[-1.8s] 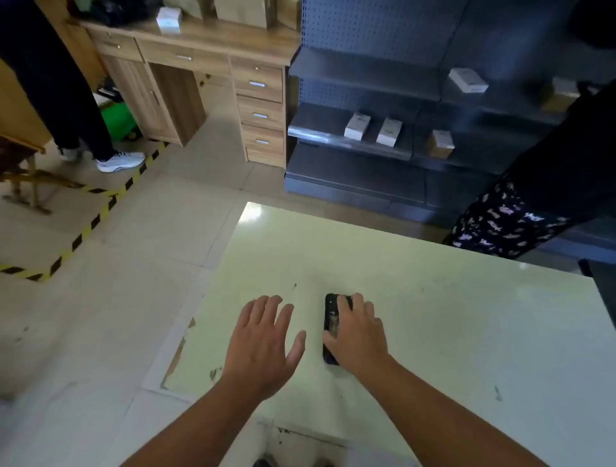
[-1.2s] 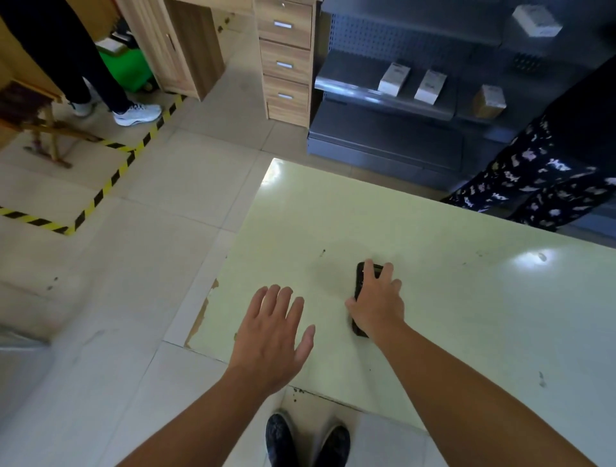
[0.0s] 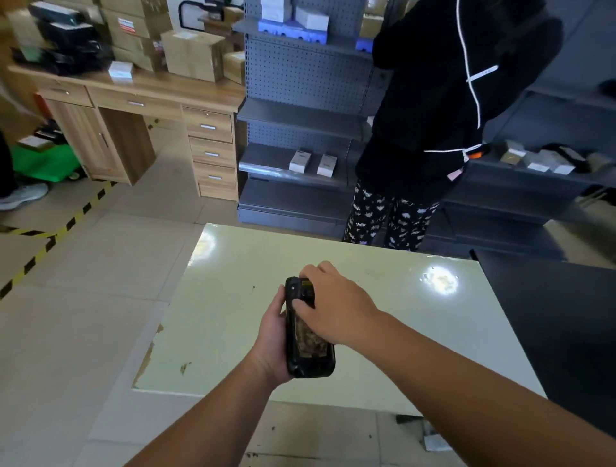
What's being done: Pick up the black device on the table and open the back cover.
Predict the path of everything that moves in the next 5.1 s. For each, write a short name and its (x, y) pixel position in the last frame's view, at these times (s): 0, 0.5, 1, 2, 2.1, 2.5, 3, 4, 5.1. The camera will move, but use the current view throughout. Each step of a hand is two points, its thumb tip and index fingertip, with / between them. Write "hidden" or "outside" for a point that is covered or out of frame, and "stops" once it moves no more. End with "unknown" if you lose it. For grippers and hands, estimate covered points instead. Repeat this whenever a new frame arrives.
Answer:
black handheld device: (308, 328) (304, 335) (312, 342) (318, 349) (318, 349) (322, 361) (318, 366) (308, 326) (304, 307)
black back cover with worn brown patch: (309, 337) (305, 342) (313, 350) (318, 352) (318, 352) (321, 364) (316, 368) (308, 332) (306, 309)
left hand: (287, 285)/(327, 299) (284, 290)/(323, 300) (302, 299)/(333, 312) (312, 303)/(346, 316) (311, 302)/(345, 316) (322, 310)/(358, 329) (323, 314)/(359, 334) (287, 289)/(323, 300) (288, 268)/(313, 270)
right hand: (294, 295)/(303, 279) (287, 301)/(296, 285) (299, 303)/(315, 294) (335, 319)/(324, 305) (335, 319)/(323, 304) (344, 334)/(339, 317) (338, 331)/(332, 319) (307, 295)/(311, 271) (305, 292)/(309, 283)

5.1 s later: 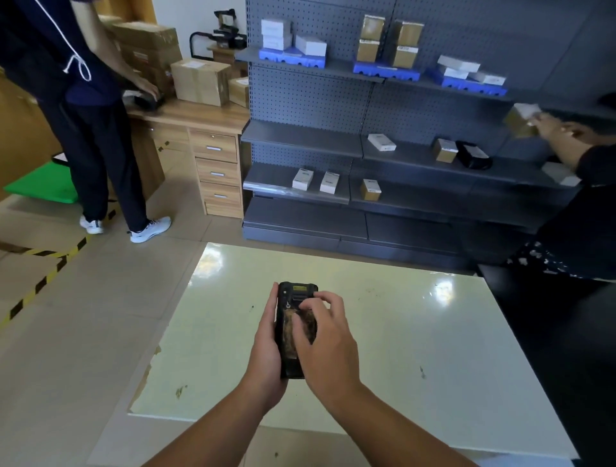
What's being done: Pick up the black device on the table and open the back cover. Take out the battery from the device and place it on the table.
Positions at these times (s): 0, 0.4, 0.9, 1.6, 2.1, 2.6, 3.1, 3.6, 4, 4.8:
black handheld device: (294, 330) (297, 347) (298, 350) (307, 348) (312, 354) (296, 338) (291, 335) (288, 333) (283, 343) (284, 364)
black back cover with worn brown patch: (295, 332) (298, 350) (302, 353) (308, 357) (312, 361) (301, 337) (307, 335) (344, 301) (330, 340) (332, 346)
black rectangular battery: hidden hidden hidden hidden hidden hidden hidden (289, 337) (283, 349) (283, 369)
left hand: (277, 291)/(304, 292) (285, 302)/(315, 312) (288, 308)/(317, 320) (293, 328)/(294, 296) (302, 308)/(326, 316) (268, 305)/(297, 288) (261, 307)/(280, 288) (253, 305)/(270, 286) (256, 317)/(271, 304) (251, 334)/(272, 318)
right hand: (295, 315)/(300, 305) (305, 325)/(307, 325) (299, 323)/(302, 329) (316, 325)/(309, 308) (327, 318)/(321, 307) (312, 327)/(304, 302) (284, 330)/(311, 302) (330, 294)/(349, 280) (324, 340)/(336, 331) (282, 396)/(279, 345)

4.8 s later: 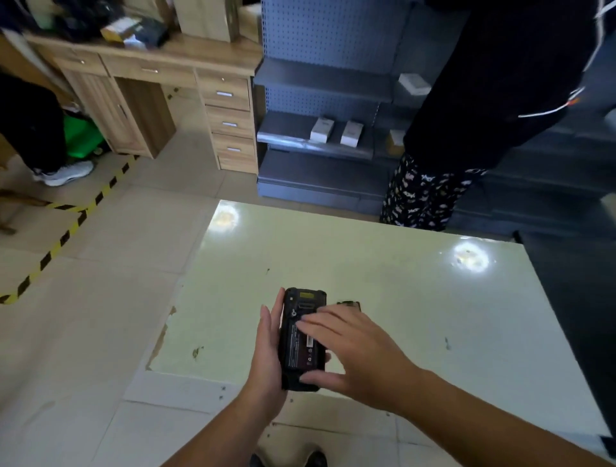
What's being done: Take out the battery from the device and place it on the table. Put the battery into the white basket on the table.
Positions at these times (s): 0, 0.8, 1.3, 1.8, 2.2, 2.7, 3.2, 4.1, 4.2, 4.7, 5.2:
black handheld device: (303, 339) (312, 337) (314, 329) (284, 315) (285, 308) stops
black rectangular battery: (302, 344) (313, 340) (314, 332) (344, 336) (358, 329) (392, 310) (567, 345) outside outside outside outside
left hand: (267, 306)/(289, 288) (274, 304)/(298, 287) (281, 301)/(306, 283) (304, 304)/(264, 282) (301, 313)/(273, 289) (352, 312)/(340, 298) (534, 340)/(501, 328) outside outside outside outside
right hand: (302, 376)/(298, 319) (320, 349)/(308, 319) (298, 349)/(315, 317) (338, 345)/(343, 323) (349, 336)/(354, 319) (387, 318)/(394, 301) (557, 352)/(567, 330) outside outside outside outside

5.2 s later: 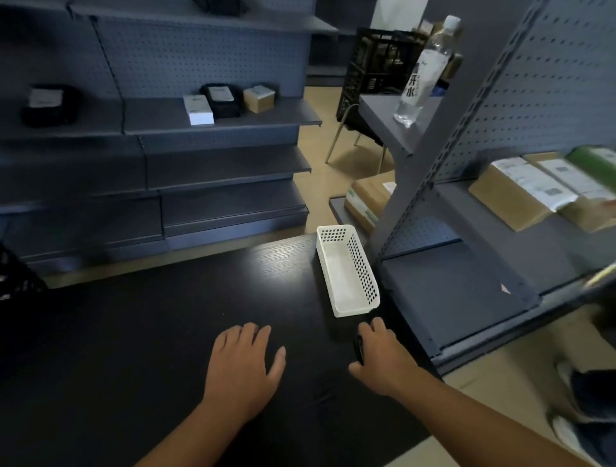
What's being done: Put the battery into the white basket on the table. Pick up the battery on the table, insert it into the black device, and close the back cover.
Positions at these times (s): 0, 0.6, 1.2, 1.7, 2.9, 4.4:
black rectangular battery: (359, 349) (336, 291) (343, 292) (343, 292) hidden hidden
black rectangular battery: (383, 368) (383, 368) (383, 368) (339, 365) outside hidden
left hand: (280, 352)/(263, 342) (274, 334)/(257, 329) (270, 357)/(251, 354) (239, 411)/(215, 401) unknown
right hand: (349, 361)/(359, 333) (339, 298)/(336, 284) (391, 390)/(370, 360) (343, 382)/(324, 354) outside unknown

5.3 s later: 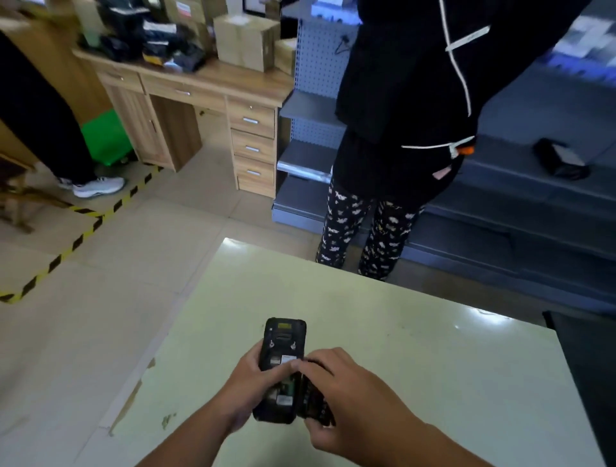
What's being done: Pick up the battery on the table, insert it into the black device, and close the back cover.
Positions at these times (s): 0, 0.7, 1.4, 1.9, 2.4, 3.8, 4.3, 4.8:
black handheld device: (281, 370) (283, 377) (275, 373) (276, 362) (262, 354) (300, 359) (310, 356) (313, 348)
black back cover with worn brown patch: (345, 393) (345, 393) (345, 393) (345, 393) (343, 394) (310, 354) (318, 351) (318, 339)
black rectangular battery: (313, 397) (280, 391) (279, 375) (274, 383) (268, 378) hidden hidden hidden
left hand: (306, 366)/(293, 351) (273, 340)/(310, 363) (264, 334)/(299, 353) (260, 336)/(291, 351) (245, 343)/(257, 325) (271, 317)/(295, 298) (274, 311)/(303, 296) (277, 299)/(308, 286)
right hand: (312, 414)/(292, 360) (273, 418)/(274, 385) (274, 392)/(267, 371) (320, 388)/(344, 361) (331, 394)/(345, 380) (291, 348)/(308, 326) (301, 343)/(323, 318) (306, 337)/(318, 302)

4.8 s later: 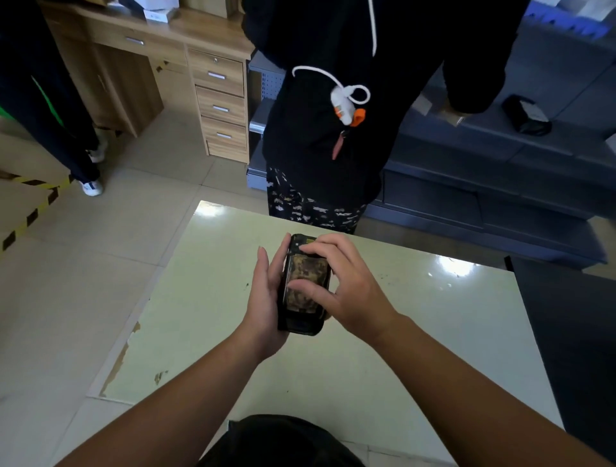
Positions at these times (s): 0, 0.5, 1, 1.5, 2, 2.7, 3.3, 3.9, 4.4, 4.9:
black handheld device: (304, 285) (306, 286) (298, 294) (312, 287) (319, 287) (327, 289) (337, 283) (335, 287) stops
black back cover with worn brown patch: (306, 284) (307, 290) (299, 301) (314, 292) (320, 294) (330, 293) (339, 287) (337, 290) stops
left hand: (263, 249)/(294, 236) (284, 249)/(314, 243) (289, 268)/(284, 238) (305, 262)/(293, 228) (309, 266)/(299, 234) (320, 264)/(311, 236) (328, 258)/(328, 237) (321, 261)/(315, 233) (324, 261)/(317, 234) (317, 267)/(321, 241)
right hand: (295, 282)/(305, 249) (302, 281)/(313, 256) (309, 287)/(303, 265) (327, 264)/(330, 243) (337, 264)/(341, 244) (348, 274)/(345, 253) (357, 265)/(361, 250) (356, 266)/(362, 248) stops

